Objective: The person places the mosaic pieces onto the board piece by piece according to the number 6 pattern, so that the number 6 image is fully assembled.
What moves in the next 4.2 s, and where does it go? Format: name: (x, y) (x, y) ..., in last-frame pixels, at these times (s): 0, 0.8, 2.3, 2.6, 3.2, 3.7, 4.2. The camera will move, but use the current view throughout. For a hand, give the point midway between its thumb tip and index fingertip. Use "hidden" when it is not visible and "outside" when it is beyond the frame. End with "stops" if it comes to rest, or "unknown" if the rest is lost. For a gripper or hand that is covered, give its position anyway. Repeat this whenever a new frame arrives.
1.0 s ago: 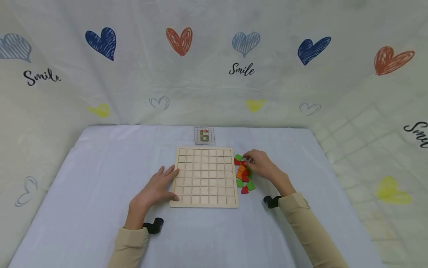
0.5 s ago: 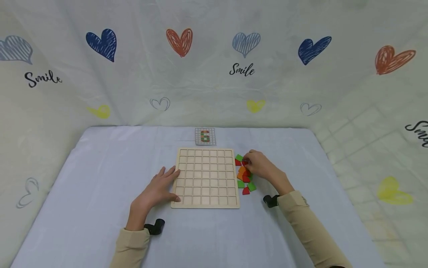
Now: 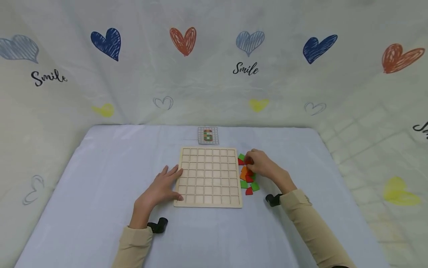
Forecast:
red quarter-circle tile: (248, 160) (244, 157) (219, 156) (216, 157) stops
right hand: (252, 165) (249, 160) (226, 158) (222, 157) (219, 159) (219, 157) (232, 154)

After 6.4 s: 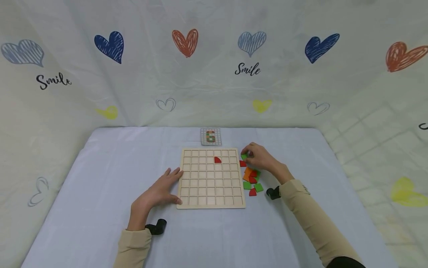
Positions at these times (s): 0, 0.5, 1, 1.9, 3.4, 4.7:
orange square tile: (248, 171) (248, 171) (248, 171) (250, 168) (248, 165) (220, 158)
right hand: (250, 158) (253, 165) (253, 171) (253, 169) (251, 168) (225, 160)

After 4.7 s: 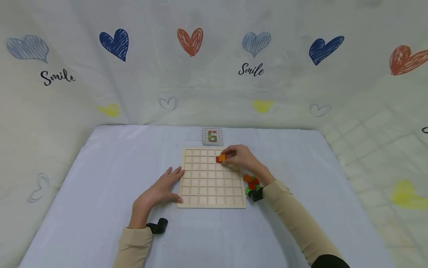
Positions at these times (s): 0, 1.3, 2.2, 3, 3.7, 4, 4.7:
orange square tile: (222, 158) (212, 159) stops
right hand: (227, 160) (218, 160) (237, 163) (249, 164) (249, 165) (248, 165) (243, 162)

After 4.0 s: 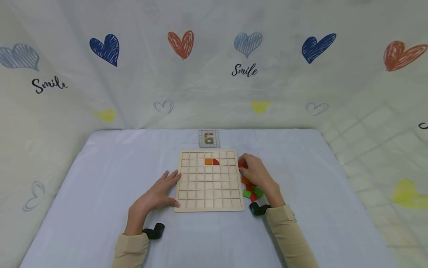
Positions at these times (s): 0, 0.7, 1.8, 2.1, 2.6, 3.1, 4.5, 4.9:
red quarter-circle tile: (241, 165) (236, 161) (215, 162) (209, 160) (201, 161) stops
right hand: (245, 166) (240, 164) (220, 161) (215, 160) (205, 160) (204, 161) (233, 156) (244, 156)

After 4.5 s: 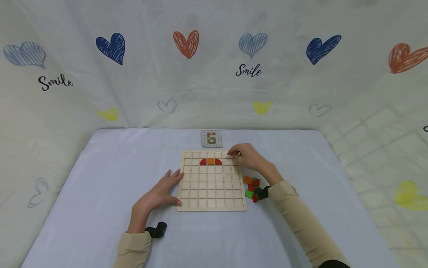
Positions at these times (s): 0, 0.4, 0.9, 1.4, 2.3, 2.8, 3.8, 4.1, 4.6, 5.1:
green square tile: (246, 159) (246, 159) (245, 159) (246, 158) (242, 157) (233, 159) (213, 165) (207, 168) (202, 169) (203, 168)
right hand: (236, 156) (247, 157) (250, 160) (249, 159) (247, 157) (238, 161) (219, 167) (213, 170) (208, 171) (207, 171)

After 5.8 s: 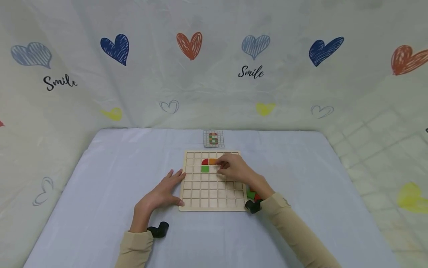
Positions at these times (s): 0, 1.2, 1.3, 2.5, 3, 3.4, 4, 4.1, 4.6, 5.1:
orange square tile: (249, 181) (249, 181) (249, 181) (249, 178) (248, 176) (245, 172) (235, 171) (233, 171) (224, 172) (213, 175)
right hand: (222, 170) (251, 177) (252, 178) (253, 179) (251, 178) (249, 174) (240, 173) (238, 173) (229, 174) (219, 177)

